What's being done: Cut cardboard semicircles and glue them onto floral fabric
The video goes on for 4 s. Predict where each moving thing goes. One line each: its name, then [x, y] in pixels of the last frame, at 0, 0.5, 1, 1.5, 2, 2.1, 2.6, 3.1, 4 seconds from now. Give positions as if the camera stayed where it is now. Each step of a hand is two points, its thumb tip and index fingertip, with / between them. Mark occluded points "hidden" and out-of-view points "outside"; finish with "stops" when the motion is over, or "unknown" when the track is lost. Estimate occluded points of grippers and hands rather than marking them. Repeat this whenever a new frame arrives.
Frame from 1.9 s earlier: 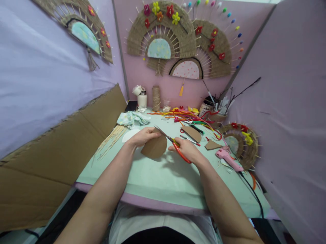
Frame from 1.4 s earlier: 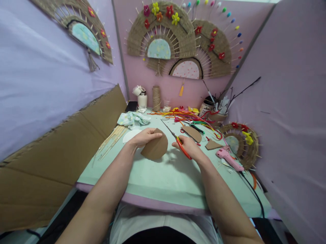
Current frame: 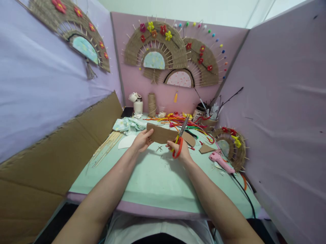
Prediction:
brown cardboard semicircle: [161, 134] [158, 136] [155, 140] [153, 141] [154, 143] [153, 144] [153, 143] [154, 145] [155, 141]
red and yellow handled scissors: [179, 138] [175, 139] [170, 145] [167, 149] [166, 150] [166, 149] [166, 149] [166, 149] [173, 141]
left hand: [155, 129]/[155, 129] [153, 128]/[151, 129] [155, 130]/[153, 130] [155, 131]/[153, 128] [158, 133]/[155, 131] [158, 133]/[155, 132] [157, 133]/[155, 132] [159, 135]/[156, 134] [155, 131]/[154, 129]
right hand: [167, 141]/[172, 139] [167, 139]/[170, 142] [166, 145]/[170, 151] [162, 148]/[166, 158] [158, 153]/[165, 164] [158, 152]/[165, 164] [158, 150]/[163, 160] [160, 147]/[163, 160] [169, 137]/[169, 148]

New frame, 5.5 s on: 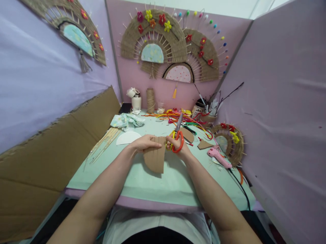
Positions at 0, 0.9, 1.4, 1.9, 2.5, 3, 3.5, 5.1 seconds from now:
brown cardboard semicircle: [155, 155] [150, 161] [152, 138] [156, 127] [136, 121] [140, 125] stops
red and yellow handled scissors: [177, 134] [171, 138] [177, 134] [178, 134] [165, 144] [157, 147] stops
left hand: [163, 145]/[162, 143] [160, 154]/[165, 142] [147, 123]/[147, 125] [144, 120]/[145, 123] [123, 112]/[123, 114] [129, 115]/[128, 118] [131, 115]/[130, 118] [129, 115]/[128, 118]
right hand: [166, 135]/[171, 137] [163, 142]/[165, 142] [167, 137]/[172, 136] [166, 135]/[172, 136] [163, 148]/[168, 155] [155, 152]/[161, 158] [155, 153]/[163, 159] [154, 153]/[158, 157]

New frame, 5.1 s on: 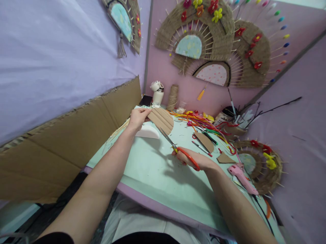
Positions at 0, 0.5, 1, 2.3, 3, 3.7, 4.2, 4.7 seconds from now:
brown cardboard semicircle: [161, 121] [162, 121] [162, 121] [163, 122] [166, 125] [166, 126] [166, 126] [169, 128]
left hand: [153, 108]/[151, 111] [154, 109]/[152, 111] [154, 109]/[152, 112] [155, 110]/[153, 113] [158, 113]/[155, 115] [159, 114]/[156, 116] [160, 114]/[156, 117] [162, 116]/[158, 119]

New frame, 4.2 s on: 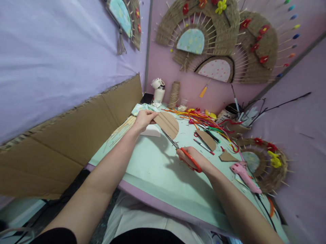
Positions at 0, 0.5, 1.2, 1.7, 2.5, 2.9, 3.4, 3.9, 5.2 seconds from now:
brown cardboard semicircle: [168, 124] [170, 126] [170, 126] [173, 127] [167, 117] [180, 127] [173, 151] [173, 131] [174, 135]
red and yellow handled scissors: [179, 148] [179, 148] [178, 148] [176, 150] [191, 141] [205, 137] [198, 136] [187, 141] [187, 145]
left hand: [161, 112]/[157, 115] [163, 114]/[160, 117] [164, 115]/[160, 117] [166, 115]/[162, 118] [157, 109]/[156, 112] [173, 125]/[169, 123] [181, 143]/[181, 142] [172, 125]/[171, 120] [176, 129]/[174, 125]
right hand: [176, 151]/[182, 160] [176, 149]/[178, 159] [175, 151]/[180, 159] [173, 154]/[182, 160] [183, 140]/[189, 148] [191, 136]/[197, 138] [191, 135]/[194, 140] [182, 145]/[186, 147] [180, 147]/[185, 149]

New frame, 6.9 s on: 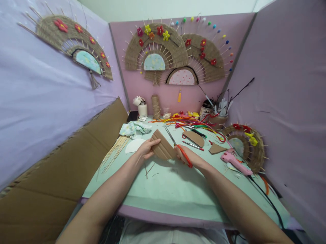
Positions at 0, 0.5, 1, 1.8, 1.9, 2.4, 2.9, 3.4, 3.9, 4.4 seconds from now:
brown cardboard semicircle: [163, 147] [162, 147] [162, 149] [158, 149] [158, 149] [156, 152] [157, 152] [156, 152] [158, 154] [156, 144]
red and yellow handled scissors: [177, 146] [180, 142] [177, 144] [171, 151] [171, 151] [169, 153] [169, 154] [169, 155] [170, 156] [179, 142]
left hand: [162, 139]/[161, 138] [160, 138]/[159, 138] [158, 134]/[158, 134] [157, 134]/[155, 137] [157, 133]/[156, 136] [158, 135]/[157, 138] [158, 136]/[157, 138] [157, 136]/[157, 138] [159, 137]/[159, 140] [151, 130]/[149, 132]
right hand: [172, 147]/[178, 155] [171, 148]/[176, 146] [173, 148]/[177, 151] [167, 153]/[170, 157] [167, 153]/[171, 157] [165, 158]/[170, 162] [166, 159]/[169, 163] [165, 163]/[168, 163] [164, 161]/[165, 163] [172, 143]/[173, 150]

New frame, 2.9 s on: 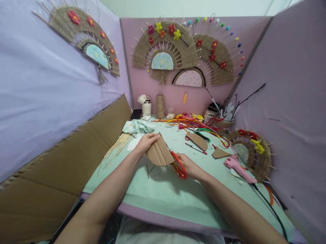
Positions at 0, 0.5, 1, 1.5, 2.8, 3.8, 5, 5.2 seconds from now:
brown cardboard semicircle: [159, 152] [159, 152] [161, 154] [159, 144] [164, 140] [166, 162] [147, 119] [125, 115]
red and yellow handled scissors: [172, 155] [172, 156] [173, 157] [183, 144] [189, 141] [189, 140] [183, 141] [181, 147]
left hand: [162, 136]/[161, 138] [161, 135]/[160, 138] [163, 137]/[162, 140] [155, 129]/[153, 131] [163, 138]/[162, 137] [169, 154]/[169, 146] [144, 124]/[142, 126] [124, 121]/[122, 125]
right hand: [169, 160]/[172, 164] [168, 163]/[170, 164] [167, 161]/[168, 164] [175, 144]/[176, 151] [177, 146]/[183, 146] [177, 146]/[183, 145] [178, 147]/[184, 148] [181, 151]/[185, 151]

